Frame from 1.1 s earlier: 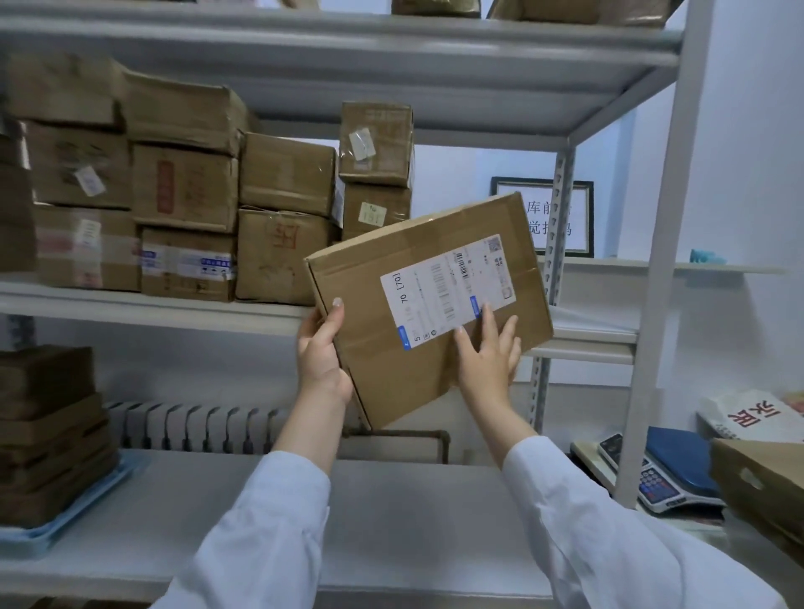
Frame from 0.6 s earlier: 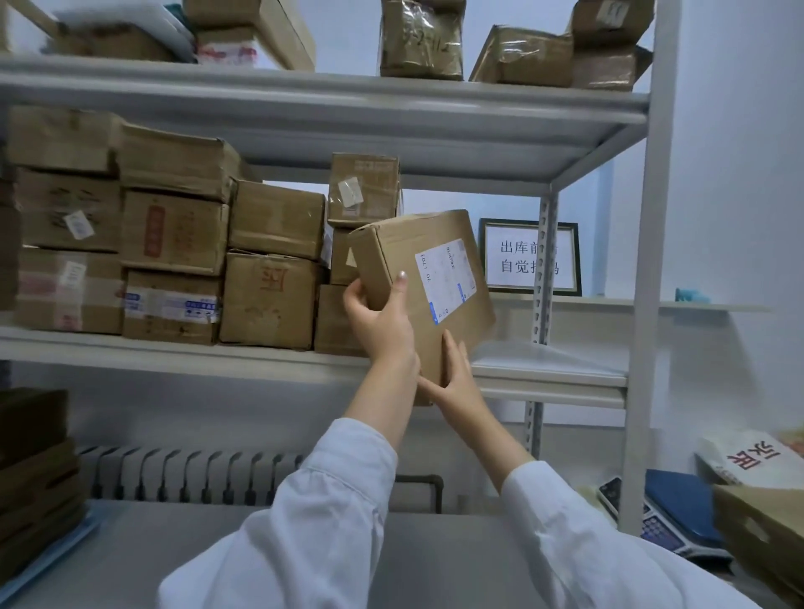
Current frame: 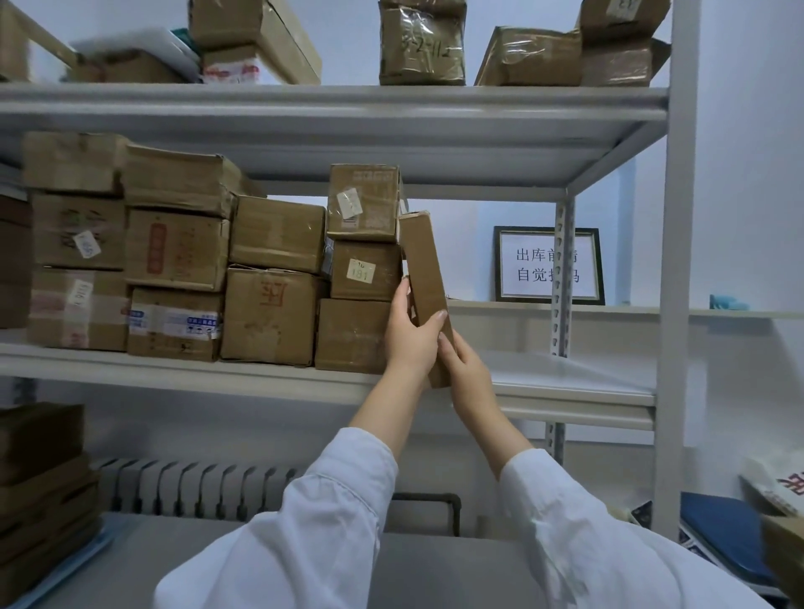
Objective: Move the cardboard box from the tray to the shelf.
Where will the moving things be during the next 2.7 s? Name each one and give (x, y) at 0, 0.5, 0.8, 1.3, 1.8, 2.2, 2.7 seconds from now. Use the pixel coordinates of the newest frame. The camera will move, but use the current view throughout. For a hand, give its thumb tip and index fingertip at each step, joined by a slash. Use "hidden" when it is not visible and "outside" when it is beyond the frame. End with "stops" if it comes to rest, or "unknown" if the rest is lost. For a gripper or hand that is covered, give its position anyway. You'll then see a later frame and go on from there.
left hand: (441, 315)/(411, 278) (412, 333)/(406, 308) (412, 339)/(406, 318) (412, 339)/(405, 324) (413, 342)/(404, 329) stops
right hand: (435, 333)/(433, 319) (415, 330)/(426, 309) (416, 332)/(424, 312) (419, 331)/(430, 318) (416, 326)/(435, 307) (415, 320)/(441, 300) (419, 321)/(446, 297)

